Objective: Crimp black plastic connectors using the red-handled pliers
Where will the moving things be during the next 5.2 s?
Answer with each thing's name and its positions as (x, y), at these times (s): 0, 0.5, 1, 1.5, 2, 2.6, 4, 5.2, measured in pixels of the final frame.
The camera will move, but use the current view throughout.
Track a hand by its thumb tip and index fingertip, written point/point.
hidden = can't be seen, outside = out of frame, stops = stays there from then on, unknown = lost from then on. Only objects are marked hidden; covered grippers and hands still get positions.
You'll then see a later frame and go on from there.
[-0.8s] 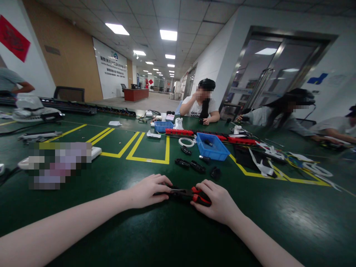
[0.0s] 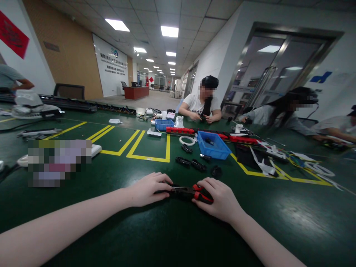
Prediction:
right hand: (196, 198)/(197, 186) (196, 200)/(197, 187) (196, 199)/(197, 186) (196, 201)/(191, 181) (195, 201)/(196, 187) (195, 200)/(199, 191) (195, 201)/(197, 189) (194, 200)/(196, 187)

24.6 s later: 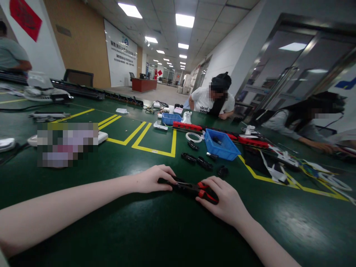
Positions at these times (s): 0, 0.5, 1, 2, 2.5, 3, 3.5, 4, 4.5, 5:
left hand: (171, 190)/(178, 187) (171, 189)/(179, 187) (171, 189)/(178, 186) (176, 196)/(179, 178) (179, 184)/(181, 177) (177, 189)/(175, 183) (177, 192)/(176, 184) (179, 197)/(177, 182) (180, 195)/(176, 182) (179, 194)/(176, 182)
right hand: (199, 197)/(200, 185) (197, 197)/(197, 185) (195, 197)/(196, 183) (195, 190)/(195, 181) (196, 194)/(200, 181) (197, 195)/(199, 184) stops

